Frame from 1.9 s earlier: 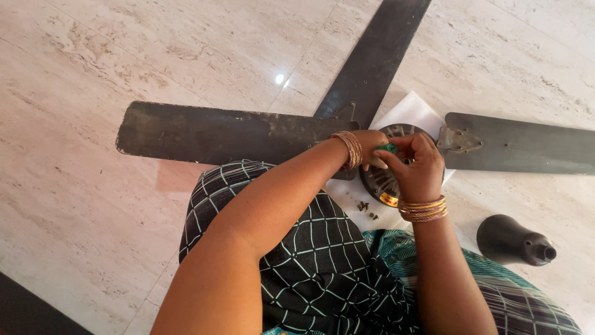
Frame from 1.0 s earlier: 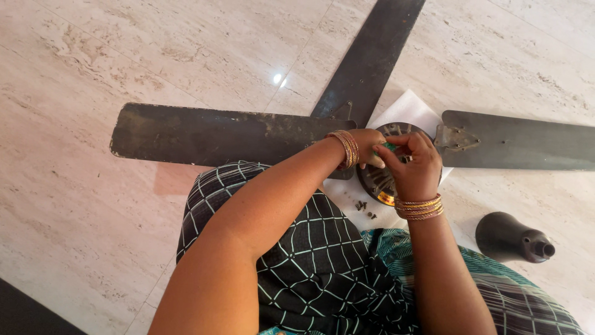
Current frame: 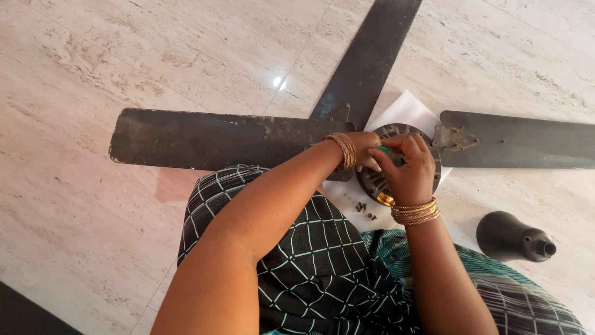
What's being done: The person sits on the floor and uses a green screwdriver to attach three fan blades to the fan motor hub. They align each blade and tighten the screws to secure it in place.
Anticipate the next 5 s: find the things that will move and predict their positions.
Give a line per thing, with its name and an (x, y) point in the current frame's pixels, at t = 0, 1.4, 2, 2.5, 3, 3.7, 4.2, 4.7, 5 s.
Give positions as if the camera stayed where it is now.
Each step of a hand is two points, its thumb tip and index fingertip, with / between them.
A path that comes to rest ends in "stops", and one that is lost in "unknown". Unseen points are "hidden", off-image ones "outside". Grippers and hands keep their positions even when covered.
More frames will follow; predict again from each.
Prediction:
left hand: (379, 170)/(375, 165) (383, 164)/(387, 151) (381, 158)/(386, 145) (382, 159)/(383, 148) (381, 159)/(381, 146) (378, 153)/(386, 140) (375, 157)/(380, 146) (378, 162)/(384, 144) (379, 158)/(384, 142)
right hand: (372, 151)/(383, 140) (381, 148)/(390, 142) (386, 151)/(389, 134) (385, 150)/(386, 132) (381, 150)/(384, 130) (377, 152)/(390, 133) (380, 155)/(388, 132) (386, 155)/(384, 135) (379, 155)/(390, 140)

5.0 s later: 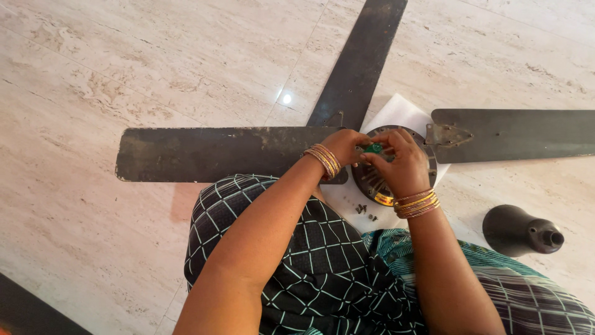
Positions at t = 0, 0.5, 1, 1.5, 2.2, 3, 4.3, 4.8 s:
right hand: (365, 156)/(375, 140) (368, 156)/(370, 135) (370, 155)/(371, 140) (370, 152)/(377, 140) (371, 154)/(371, 137) (366, 152)/(376, 138) (372, 150)/(372, 132) (374, 147)/(387, 142)

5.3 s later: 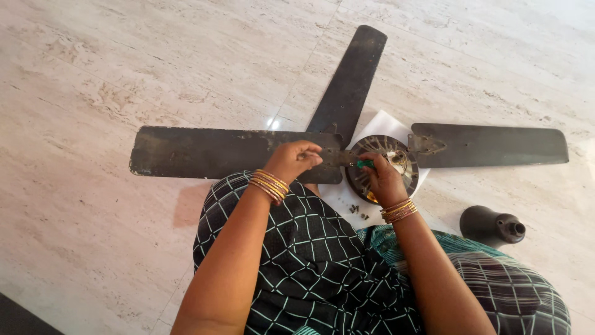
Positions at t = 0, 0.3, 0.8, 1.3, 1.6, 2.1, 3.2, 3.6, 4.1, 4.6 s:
green screwdriver: (363, 164) (351, 163) (350, 162) (363, 170) (370, 174) (382, 182) (316, 166) (307, 118) (297, 106) (315, 115)
small dark screw: hidden hidden hidden hidden hidden hidden hidden (354, 199) (369, 146) (363, 151)
left hand: (320, 160)/(320, 151) (307, 150)/(305, 146) (320, 148)/(316, 145) (322, 146)/(319, 142) (322, 145)/(320, 143) (340, 150)/(334, 149) (325, 145)/(323, 153) (310, 119)/(306, 127) (296, 123)/(294, 126) (312, 126)/(311, 130)
right hand: (365, 165)/(365, 154) (350, 159)/(360, 154) (352, 163)/(352, 149) (362, 166)/(358, 164) (358, 160)/(363, 157) (379, 182)/(378, 189) (351, 214)/(356, 211) (356, 202)/(357, 197) (375, 147)/(371, 142) (369, 149)/(365, 145)

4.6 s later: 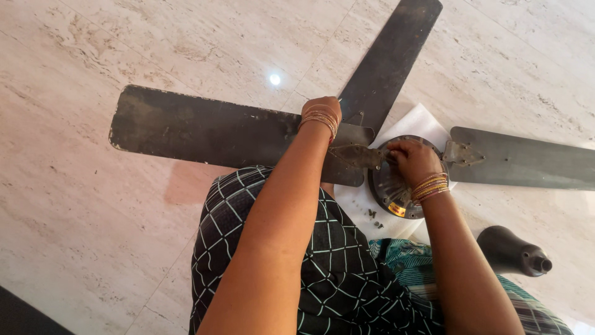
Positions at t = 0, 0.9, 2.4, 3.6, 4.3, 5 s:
green screwdriver: (337, 100) (348, 94) (350, 94) (436, 151) (405, 156) (404, 157)
dark fan blade with chipped edges: (242, 135) (235, 106) (243, 113) (237, 112) stops
left hand: (332, 113)/(329, 116) (338, 99)/(336, 99) (350, 99)/(341, 103) (407, 141)/(398, 139) (369, 145)/(373, 148) (371, 145)/(376, 152)
right hand: (394, 151)/(390, 146) (383, 153)/(380, 150) (373, 155)/(375, 153) (438, 162)/(449, 149) (407, 160)/(413, 149) (404, 160)/(408, 149)

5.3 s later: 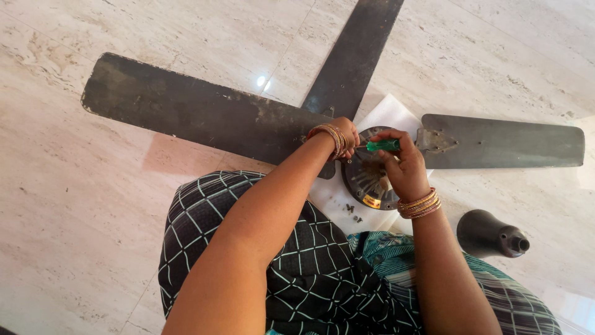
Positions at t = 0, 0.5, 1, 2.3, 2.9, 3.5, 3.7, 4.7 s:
left hand: (352, 143)/(357, 148) (352, 148)/(356, 150) (368, 155)/(375, 133) (368, 154)/(374, 140) (368, 156)/(376, 143) (363, 157)/(372, 148) (363, 159)/(373, 148) (358, 160)/(366, 153)
right hand: (380, 151)/(382, 137) (374, 148)/(372, 128) (371, 139)/(384, 124) (386, 144)/(390, 128) (381, 142)/(392, 132) (381, 152)/(390, 129) (378, 147)/(385, 134) (379, 154)/(385, 132)

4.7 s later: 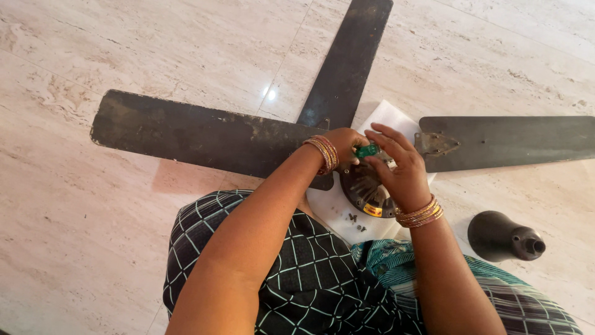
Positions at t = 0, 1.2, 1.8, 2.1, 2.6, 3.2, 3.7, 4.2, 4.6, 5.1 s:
right hand: (367, 161)/(371, 139) (368, 159)/(369, 137) (362, 158)/(367, 144) (365, 160)/(363, 146) (357, 158)/(361, 145) (362, 161)/(364, 143) (358, 158)/(357, 146) (351, 154)/(359, 143) (357, 156)/(367, 143) (365, 152)/(363, 139)

